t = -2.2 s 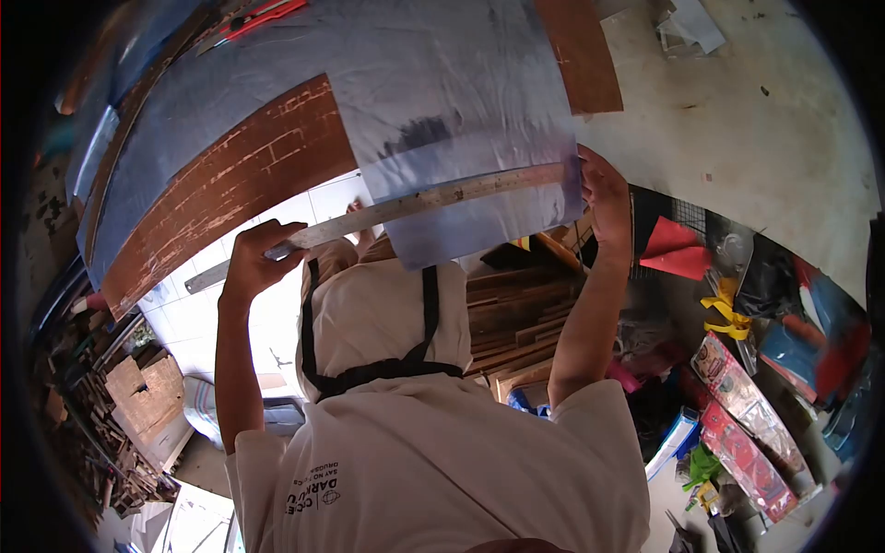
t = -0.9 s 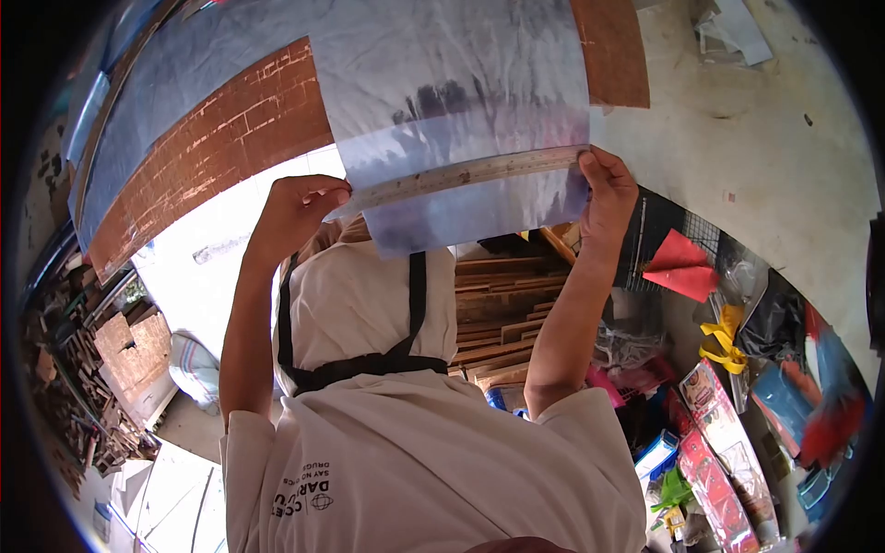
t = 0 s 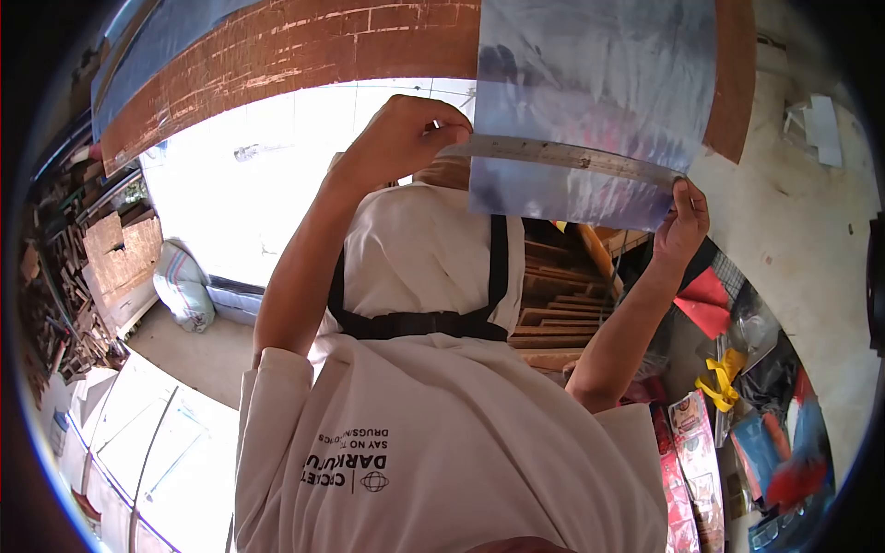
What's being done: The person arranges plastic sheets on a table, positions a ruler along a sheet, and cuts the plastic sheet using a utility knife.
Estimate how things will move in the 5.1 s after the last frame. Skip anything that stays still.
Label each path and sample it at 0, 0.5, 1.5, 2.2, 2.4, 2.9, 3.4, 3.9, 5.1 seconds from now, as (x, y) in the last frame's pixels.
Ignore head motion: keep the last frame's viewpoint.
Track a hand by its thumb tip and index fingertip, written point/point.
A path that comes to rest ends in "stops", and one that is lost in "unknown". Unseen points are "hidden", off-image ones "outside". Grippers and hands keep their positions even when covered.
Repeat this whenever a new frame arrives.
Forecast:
steel ruler with a red spot: (477, 145) (473, 145) (459, 116) outside outside outside outside outside outside
left hand: (460, 131)/(466, 127) (458, 150)/(455, 127) (419, 132)/(417, 88) outside outside outside outside outside outside
right hand: (680, 183)/(684, 180) (684, 181)/(687, 180) (736, 172)/(722, 168) (720, 64)/(732, 71) (723, 54)/(735, 62) (719, 45)/(729, 47) (716, 52)/(727, 56) (724, 55)/(731, 58) (722, 63)/(729, 59)

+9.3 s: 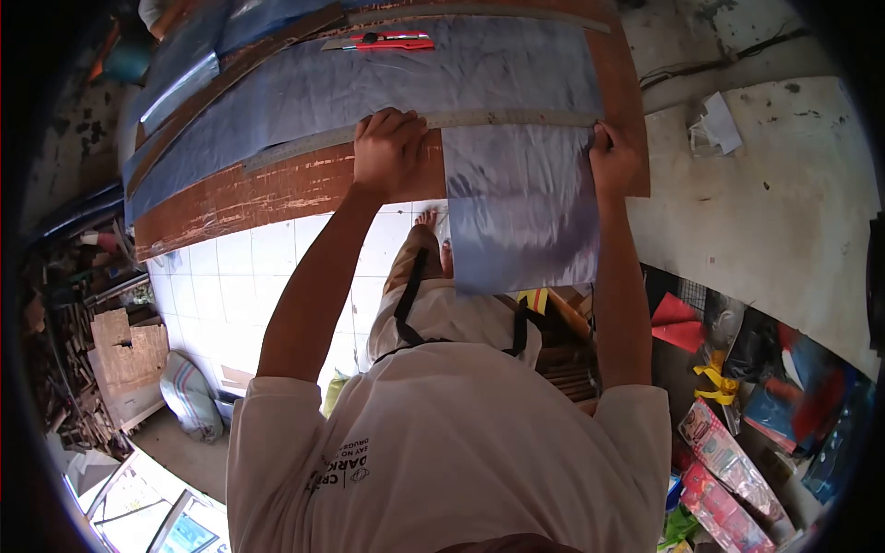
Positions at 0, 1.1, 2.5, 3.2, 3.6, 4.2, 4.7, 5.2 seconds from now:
steel ruler with a red spot: (429, 122) (425, 122) (425, 118) (424, 206) (445, 279) (448, 280) (446, 280) (442, 284)
left hand: (420, 133)/(422, 125) (423, 133)/(420, 126) (384, 111)/(403, 113) (416, 215)/(414, 202) (419, 286)/(420, 279) (429, 287)/(428, 280) stops

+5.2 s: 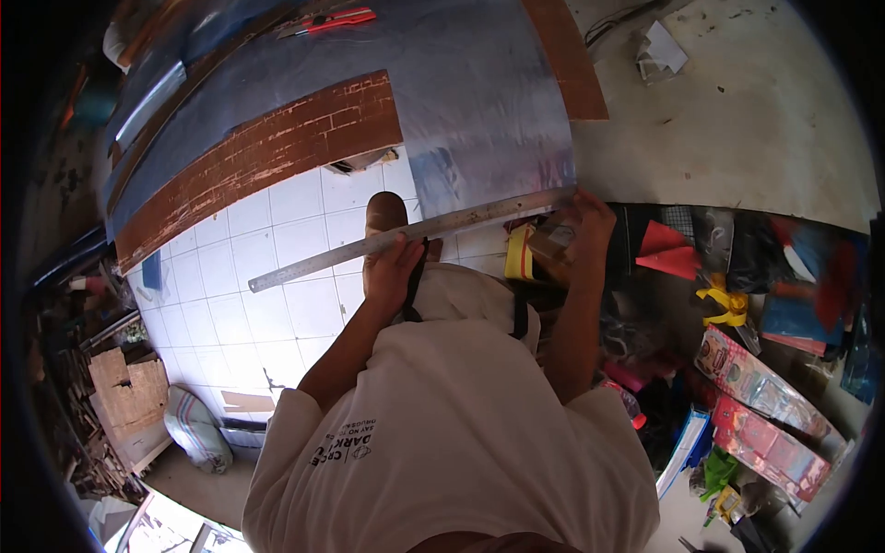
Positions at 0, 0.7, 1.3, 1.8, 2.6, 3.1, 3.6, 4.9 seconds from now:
left hand: (400, 238)/(398, 233) (408, 231)/(408, 225) (407, 230)/(409, 225) (408, 229)/(412, 226) (414, 230)/(425, 238) stops

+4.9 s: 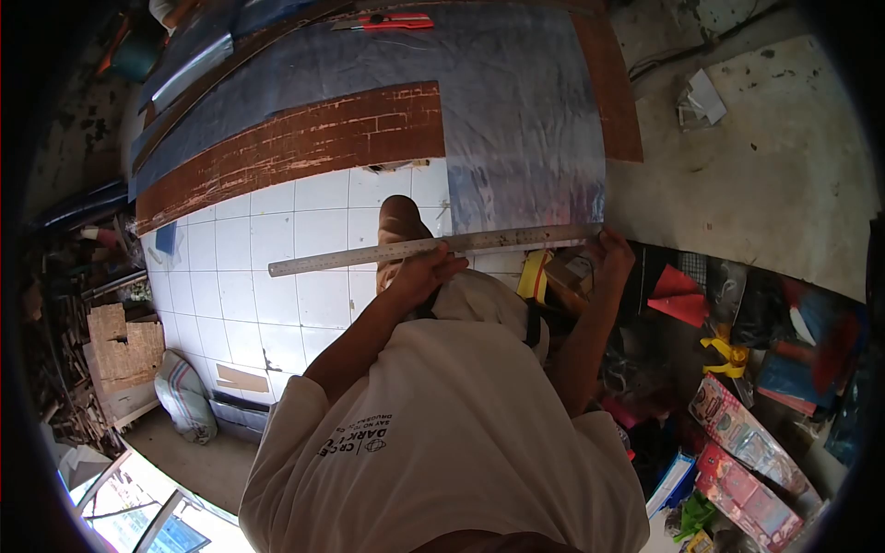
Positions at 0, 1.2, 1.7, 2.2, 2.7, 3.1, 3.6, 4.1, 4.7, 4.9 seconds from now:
steel ruler with a red spot: (441, 245) (420, 231) (396, 198) (571, 200) (515, 248) (465, 153) outside (218, 74) (203, 99) (202, 101)
small clear plastic sheet: hidden hidden hidden (165, 54) (203, 50) (188, 55) (222, 114) (249, 126) (231, 134) (240, 139)
left hand: (443, 244)/(449, 250) (387, 226)/(407, 220) (390, 207)/(405, 185) (167, 87)/(167, 80) (158, 88)/(156, 97) (132, 92)/(134, 97) (175, 147)/(173, 155) (201, 174)/(208, 174) (175, 158)/(161, 158) (176, 159)/(164, 157)
right hand: (603, 234)/(603, 226) (612, 224)/(612, 220) (598, 158)/(582, 148) (822, 208)/(815, 206) (840, 314)/(821, 300) unknown

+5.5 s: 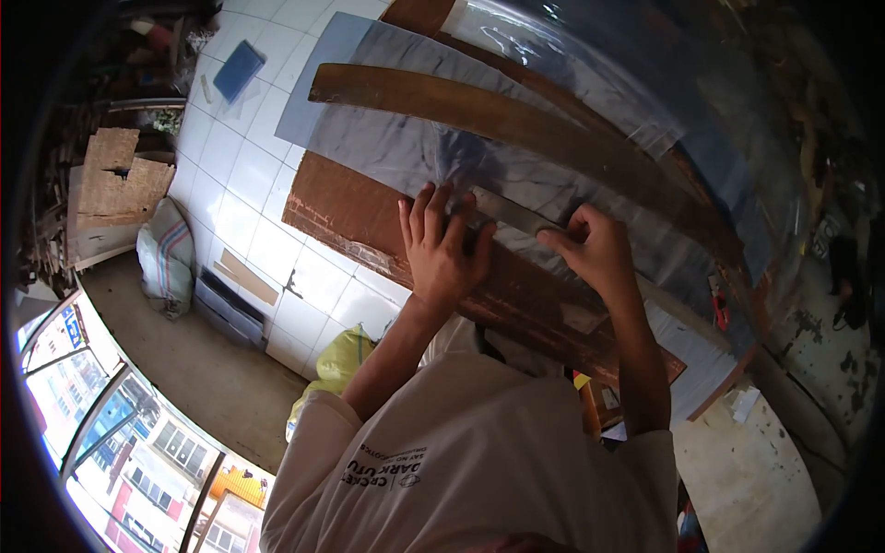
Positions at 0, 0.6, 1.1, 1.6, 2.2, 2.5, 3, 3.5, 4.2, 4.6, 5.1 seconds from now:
steel ruler with a red spot: (629, 276) (613, 270) (610, 266) (619, 272) (643, 286) (654, 289) (644, 285) (643, 284) (631, 281) stops
right hand: (549, 237)/(576, 238) (634, 295)/(636, 280) (634, 290)/(633, 280) (636, 290)/(632, 281) (649, 300)/(657, 299) (634, 315)/(646, 298) (616, 308)/(627, 283) (619, 306)/(629, 282) (604, 304)/(619, 297) (625, 297)/(628, 289) (626, 287)/(626, 289)

